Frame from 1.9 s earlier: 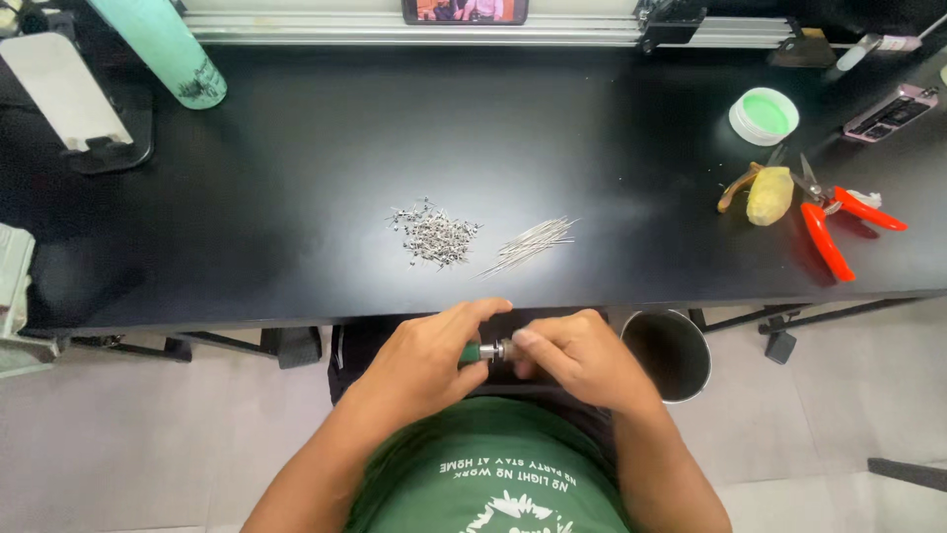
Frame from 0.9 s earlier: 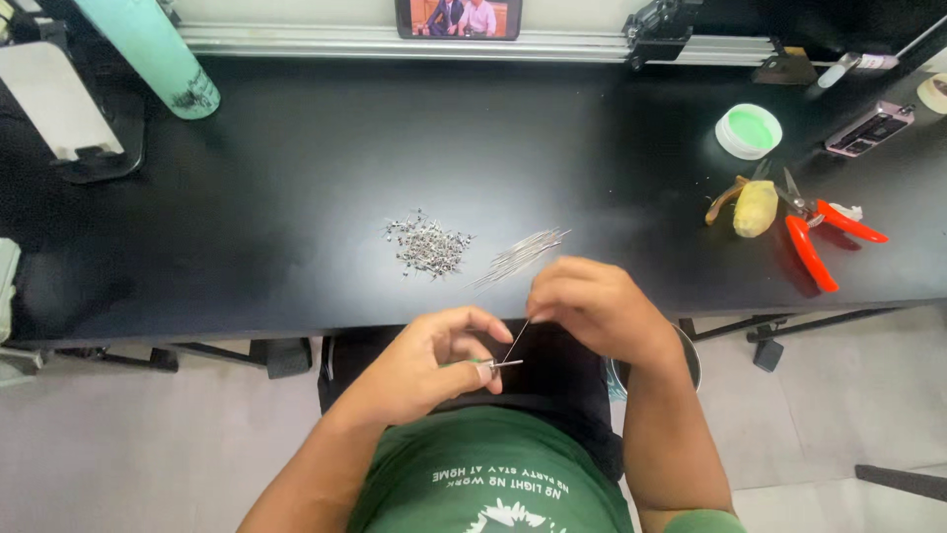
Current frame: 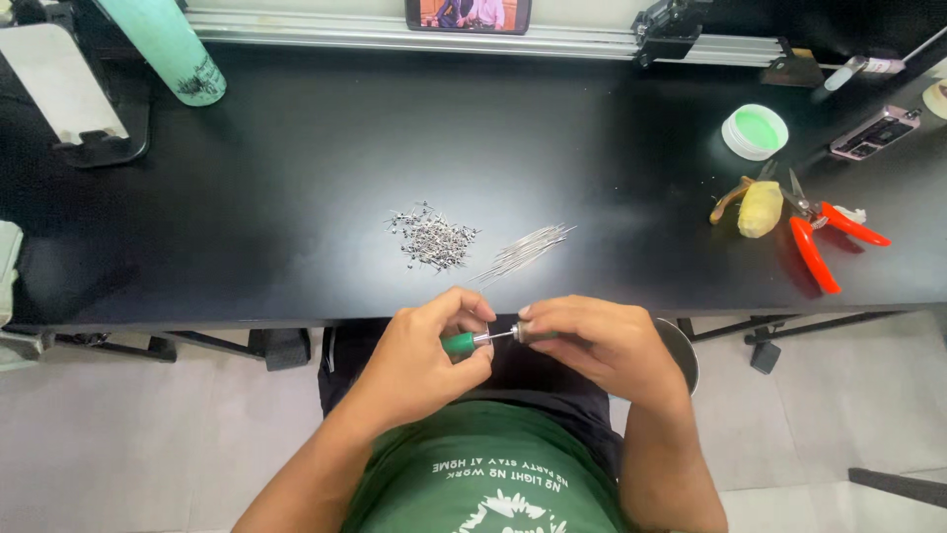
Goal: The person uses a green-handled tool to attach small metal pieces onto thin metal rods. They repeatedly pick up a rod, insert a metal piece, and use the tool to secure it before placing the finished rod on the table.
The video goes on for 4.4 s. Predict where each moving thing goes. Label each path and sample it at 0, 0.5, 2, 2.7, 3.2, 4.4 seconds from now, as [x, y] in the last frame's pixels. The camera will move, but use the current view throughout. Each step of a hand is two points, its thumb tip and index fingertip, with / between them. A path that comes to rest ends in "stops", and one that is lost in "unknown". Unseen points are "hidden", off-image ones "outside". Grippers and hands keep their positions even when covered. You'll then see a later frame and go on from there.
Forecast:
green-handled tool with metal pin: [466, 342] [477, 351] [467, 350] [414, 300] [476, 343] [463, 336]
green and metal winding cap: [530, 332] [521, 350] [514, 345] hidden hidden [541, 323]
left hand: [485, 353]/[487, 324] [495, 367]/[495, 321] [472, 361]/[492, 291] [445, 294]/[443, 257] [486, 342]/[502, 324] [485, 342]/[488, 319]
right hand: [534, 340]/[527, 332] [530, 320]/[542, 372] [520, 350]/[502, 336] [542, 243]/[542, 241] [544, 260]/[537, 263] [537, 334]/[527, 308]

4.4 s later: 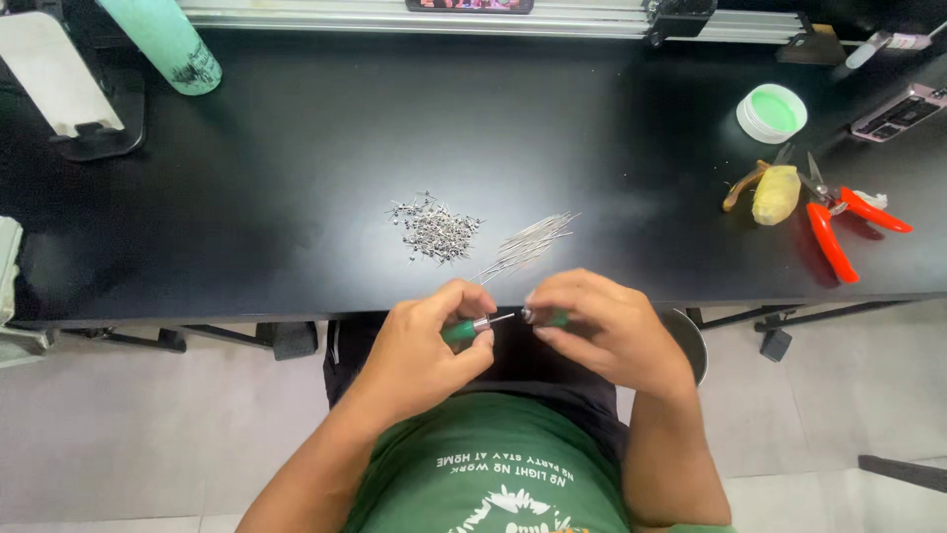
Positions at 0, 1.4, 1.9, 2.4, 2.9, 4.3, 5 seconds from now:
green-handled tool with metal pin: [465, 330] [476, 348] [475, 346] [454, 305] [418, 299] [481, 351] [474, 349]
green and metal winding cap: [545, 317] [519, 343] [523, 340] [579, 278] hidden [534, 318] [517, 344]
left hand: [488, 336]/[491, 312] [479, 353]/[493, 345] [482, 354]/[511, 315] [471, 322]/[477, 240] [453, 296]/[452, 260] [504, 359]/[520, 337] [495, 360]/[506, 332]
right hand: [540, 327]/[530, 301] [523, 359]/[513, 340] [521, 339]/[515, 335] [564, 297]/[558, 256] [546, 232]/[547, 234] [534, 318]/[533, 307] [531, 352]/[531, 366]

